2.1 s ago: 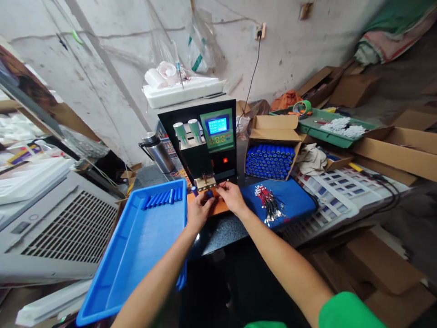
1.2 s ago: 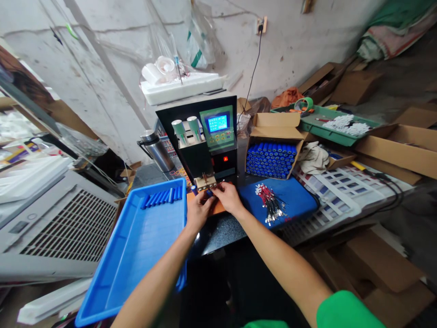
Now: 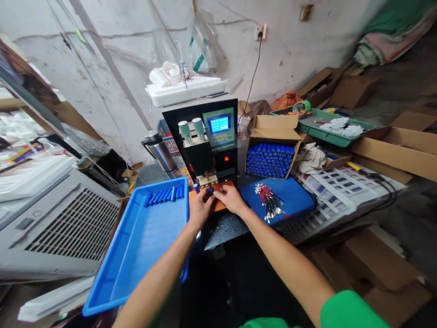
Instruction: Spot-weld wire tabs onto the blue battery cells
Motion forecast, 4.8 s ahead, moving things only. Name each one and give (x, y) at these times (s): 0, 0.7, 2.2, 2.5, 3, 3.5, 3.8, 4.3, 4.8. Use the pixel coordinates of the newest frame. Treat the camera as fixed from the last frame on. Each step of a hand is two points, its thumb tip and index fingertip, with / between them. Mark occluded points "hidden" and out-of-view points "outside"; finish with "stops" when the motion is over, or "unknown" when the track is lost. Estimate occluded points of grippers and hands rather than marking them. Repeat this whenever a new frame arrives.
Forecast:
wire lead with metal tabs: (214, 190) (219, 189) (223, 191) (221, 191) (220, 189) (221, 189) (219, 188) (215, 187) (214, 187)
left hand: (216, 194)/(215, 192) (215, 204)/(216, 207) (218, 199)/(216, 195) (214, 195)/(212, 192) (215, 194)/(213, 187) (215, 195)/(215, 189) stops
right hand: (215, 191)/(218, 196) (219, 186)/(223, 192) (222, 186)/(225, 191) (222, 186)/(224, 191) (221, 186)/(224, 191) (220, 186)/(224, 191) (219, 185)/(222, 190) (215, 184)/(219, 189) (212, 185)/(215, 190)

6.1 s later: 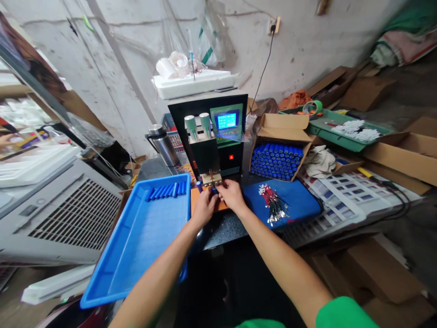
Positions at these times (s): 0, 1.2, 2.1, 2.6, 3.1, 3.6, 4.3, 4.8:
right hand: (215, 184)/(219, 189) (216, 194)/(216, 190) (257, 146)/(257, 146) (258, 145)/(254, 141) (252, 145)/(254, 140) (254, 145)/(256, 143) (257, 144)/(256, 140) (271, 175)/(272, 178)

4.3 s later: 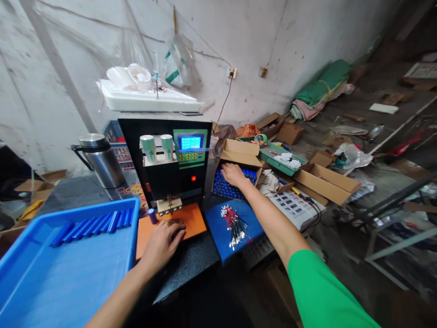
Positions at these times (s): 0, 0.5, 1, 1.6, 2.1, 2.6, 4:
blue battery cell: (152, 216) (152, 216) (152, 216) (152, 216) (152, 216) (152, 216) (174, 222)
wire lead with metal tabs: hidden hidden (235, 206) (247, 193) (200, 216) (183, 228) (182, 216)
left hand: (185, 230)/(186, 229) (185, 229)/(187, 227) (186, 228)/(186, 227) (186, 229)/(188, 226) (190, 234)/(190, 230) (185, 231)/(185, 235) (181, 226)/(183, 220)
right hand: (222, 170)/(221, 166) (235, 199)/(236, 203) (235, 206)/(238, 209) (250, 182)/(249, 187) (199, 207)/(200, 213) (184, 226)/(187, 227) (181, 215)/(181, 216)

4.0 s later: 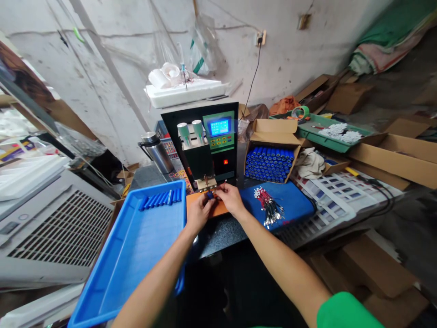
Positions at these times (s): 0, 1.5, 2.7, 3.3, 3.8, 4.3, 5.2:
blue battery cell: (210, 195) (210, 196) (212, 198) (215, 202) (209, 195) stops
left hand: (215, 199)/(217, 194) (215, 200)/(216, 196) (212, 205)/(210, 210) (217, 212)/(222, 199) (215, 197)/(212, 203) (215, 198)/(214, 196) (215, 199)/(214, 198)
right hand: (214, 189)/(214, 191) (214, 195)/(219, 201) (216, 198)/(219, 201) (222, 191)/(224, 195) (222, 189)/(224, 194) (219, 188)/(221, 193) (211, 189)/(215, 196)

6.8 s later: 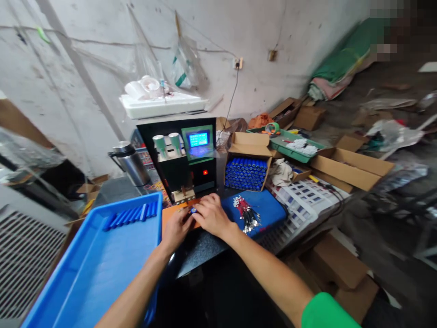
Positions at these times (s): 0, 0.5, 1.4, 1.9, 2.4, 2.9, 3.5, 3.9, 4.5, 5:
blue battery cell: (193, 210) (218, 188) hidden hidden hidden hidden hidden hidden hidden hidden
wire lead with metal tabs: hidden hidden hidden hidden hidden (239, 195) (238, 185) (228, 196) (201, 208) (194, 215)
left hand: (194, 214)/(196, 209) (197, 213)/(197, 208) (196, 214)/(198, 211) (196, 214)/(198, 212) (197, 214)/(200, 211) (198, 214)/(200, 210) (198, 214)/(200, 211) (201, 218)/(203, 216) (198, 218)/(199, 219) (196, 215)/(197, 218)
right hand: (194, 212)/(194, 209) (217, 190)/(217, 184) (227, 163)/(229, 163) (230, 161)/(230, 160) (237, 177)/(235, 178) (239, 194)/(243, 197) (237, 175)/(239, 181) (226, 184)/(229, 190) (201, 197)/(202, 205) (193, 211)/(197, 213)

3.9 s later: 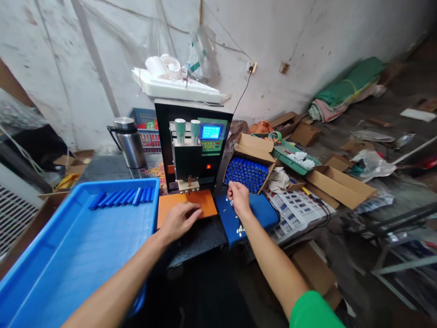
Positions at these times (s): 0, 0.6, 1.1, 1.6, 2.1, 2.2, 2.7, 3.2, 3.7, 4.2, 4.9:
blue battery cell: hidden hidden hidden hidden hidden hidden (172, 203) (185, 208) (185, 217) (186, 213) (189, 200)
wire lead with metal tabs: (229, 193) (201, 201) (192, 207) (193, 212) (193, 211) (193, 211) (195, 207) (201, 204) (198, 217) (201, 210) (205, 199)
left hand: (200, 211)/(201, 209) (196, 210)/(196, 212) (195, 207)/(195, 211) (147, 213)/(149, 212) (136, 208)/(139, 196) (136, 209)/(137, 197) (175, 206)/(172, 200) (183, 211)/(185, 205) (190, 224)/(191, 219) (192, 218)/(194, 216) (195, 204)/(194, 202)
right hand: (229, 181)/(230, 188) (202, 190)/(202, 198) (194, 203)/(196, 206) (195, 203)/(197, 210) (195, 203)/(195, 208) (195, 203)/(195, 208) (198, 199)/(198, 204) (198, 197)/(199, 202) (198, 212)/(201, 214) (197, 209)/(200, 210) (207, 194)/(206, 198)

